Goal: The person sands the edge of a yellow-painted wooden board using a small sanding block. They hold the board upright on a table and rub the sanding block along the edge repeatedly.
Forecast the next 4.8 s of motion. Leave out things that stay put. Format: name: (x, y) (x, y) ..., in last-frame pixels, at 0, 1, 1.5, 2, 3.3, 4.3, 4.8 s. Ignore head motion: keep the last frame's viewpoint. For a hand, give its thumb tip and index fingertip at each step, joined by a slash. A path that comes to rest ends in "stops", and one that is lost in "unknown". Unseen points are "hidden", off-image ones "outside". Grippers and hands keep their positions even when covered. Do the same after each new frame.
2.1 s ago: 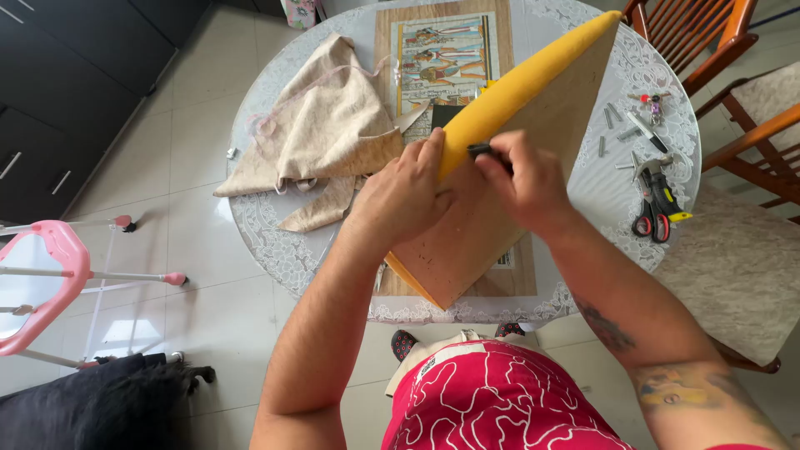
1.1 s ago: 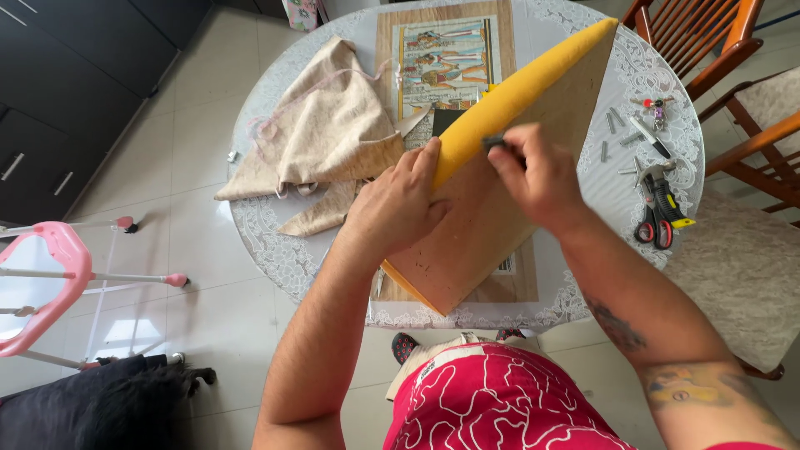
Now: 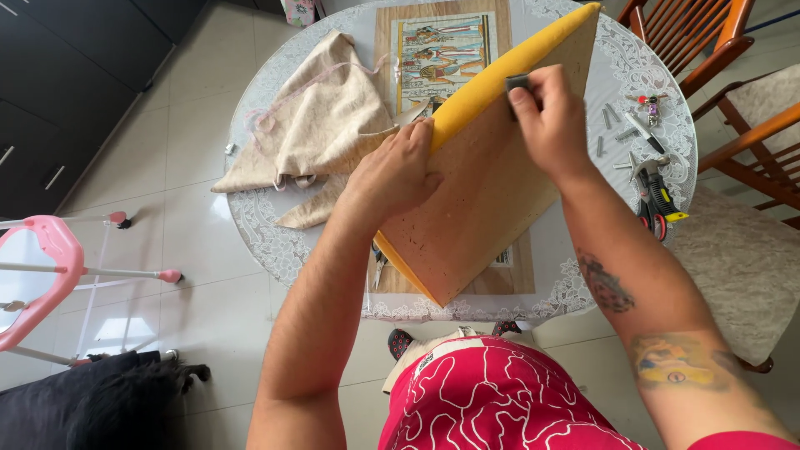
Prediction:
wooden seat board with yellow foam padding: (488, 166) (484, 168) (485, 166) (482, 166) (487, 161) (481, 172) (475, 178)
small dark sanding block: (516, 85) (503, 89) (513, 76) (516, 73) (388, 238) (529, 133) (503, 107)
left hand: (441, 181)/(427, 123) (444, 163)/(442, 106) (438, 164)/(439, 112) (439, 173)/(437, 111) (419, 97)/(449, 118) (436, 160)/(443, 127) (418, 195)/(436, 141)
right hand: (514, 87)/(524, 84) (499, 92)/(512, 86) (511, 76)/(520, 72) (515, 76)/(523, 71) (396, 243)/(391, 221) (527, 137)/(533, 132) (505, 107)/(518, 103)

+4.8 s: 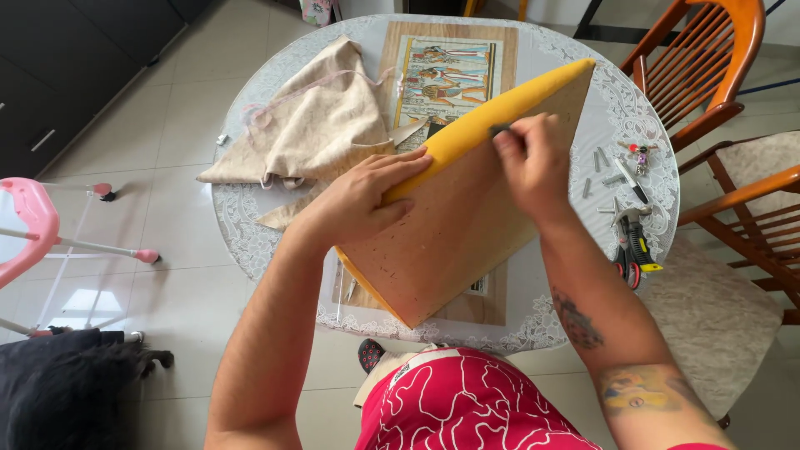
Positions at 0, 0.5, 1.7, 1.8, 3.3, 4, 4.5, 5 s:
small dark sanding block: (499, 132) (507, 129) (525, 120) (536, 112) (526, 108) (535, 112) (534, 111) (548, 92)
right hand: (500, 133)/(514, 130) (510, 127)/(523, 127) (528, 120)/(542, 119) (538, 108)/(551, 108) (526, 110)/(544, 104) (536, 115)/(552, 111) (535, 113)/(550, 109) (549, 91)/(560, 93)

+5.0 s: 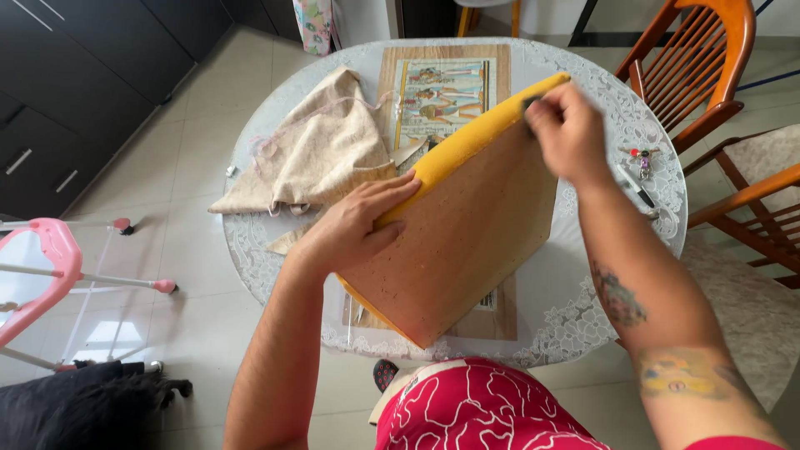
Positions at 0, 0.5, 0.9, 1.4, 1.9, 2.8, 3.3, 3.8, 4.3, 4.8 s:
small dark sanding block: (530, 105) (530, 102) (534, 99) (548, 94) (564, 84) (558, 96) (541, 98) (537, 102) (532, 106) (527, 105)
right hand: (531, 104)/(542, 106) (531, 103)/(544, 104) (535, 100)/(548, 100) (550, 95)/(559, 94) (565, 82)/(576, 86) (559, 91)/(570, 89) (543, 94)/(553, 93) (539, 100)/(551, 99) (535, 102)/(547, 101) (530, 103)/(541, 103)

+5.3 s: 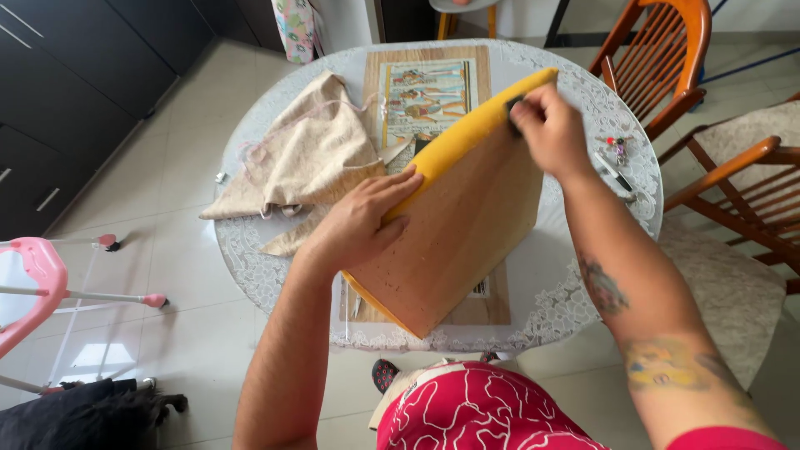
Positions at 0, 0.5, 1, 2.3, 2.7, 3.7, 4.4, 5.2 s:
small dark sanding block: (514, 108) (515, 114) (508, 122) (515, 132) (498, 136) (480, 146) (462, 155) (463, 156)
left hand: (402, 224)/(418, 174) (402, 226)/(418, 176) (404, 228)/(421, 178) (409, 230)/(428, 181) (409, 229)/(428, 180) (416, 202)/(423, 174) (408, 195)/(418, 171) (405, 187)/(417, 173)
right hand: (515, 108)/(525, 106) (517, 112)/(527, 110) (510, 120)/(519, 120) (514, 127)/(523, 129) (496, 142)/(508, 138) (480, 147)/(491, 143) (464, 156)/(476, 150) (462, 155)/(473, 153)

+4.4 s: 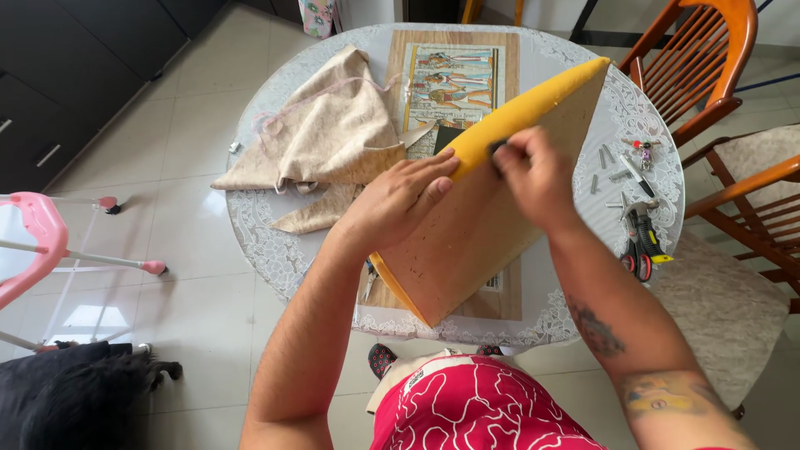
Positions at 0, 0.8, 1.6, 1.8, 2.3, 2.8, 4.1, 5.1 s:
small dark sanding block: (498, 149) (501, 149) (461, 175) (480, 160) (465, 164) (454, 175) (403, 205) (387, 215)
left hand: (446, 186)/(454, 162) (443, 178)/(453, 164) (420, 155)/(453, 163) (417, 152)/(452, 162) (419, 149)/(453, 160) (405, 140)/(447, 159) (393, 128)/(440, 153) (390, 125)/(441, 153)
right hand: (500, 150)/(512, 144) (501, 148)/(511, 147) (463, 178)/(477, 172) (480, 161)/(492, 159) (465, 166)/(477, 163) (452, 173)/(467, 172) (406, 208)/(414, 204) (391, 224)/(406, 221)

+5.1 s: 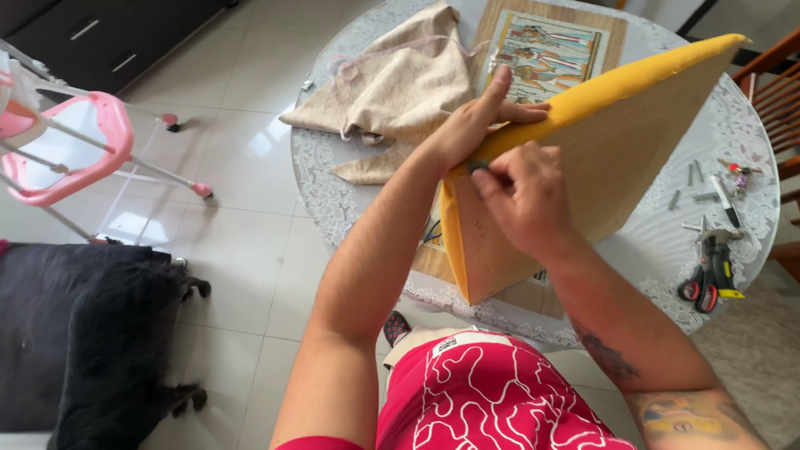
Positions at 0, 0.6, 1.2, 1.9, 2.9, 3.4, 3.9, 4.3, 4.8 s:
wooden seat board with yellow foam padding: (572, 164) (577, 165) (577, 167) (578, 168) (584, 170) (586, 167) (595, 171) (592, 169) (580, 170)
small dark sanding block: (476, 166) (476, 172) (497, 164) (518, 161) (545, 143) (540, 149) (545, 152) (584, 129) (589, 129)
left hand: (502, 72)/(540, 117) (510, 77)/(545, 120) (511, 79)/(544, 122) (518, 83)/(549, 124) (519, 89)/(547, 124) (518, 91)/(549, 125) (524, 93)/(552, 128) (523, 93)/(549, 128) (520, 96)/(546, 126)
right hand: (478, 176)/(495, 175) (476, 183)/(491, 180) (497, 168)/(513, 167) (517, 162)/(534, 162) (545, 146)/(561, 147) (542, 154)/(557, 153) (545, 161)/(562, 157) (584, 128)/(599, 132) (587, 126)/(603, 129)

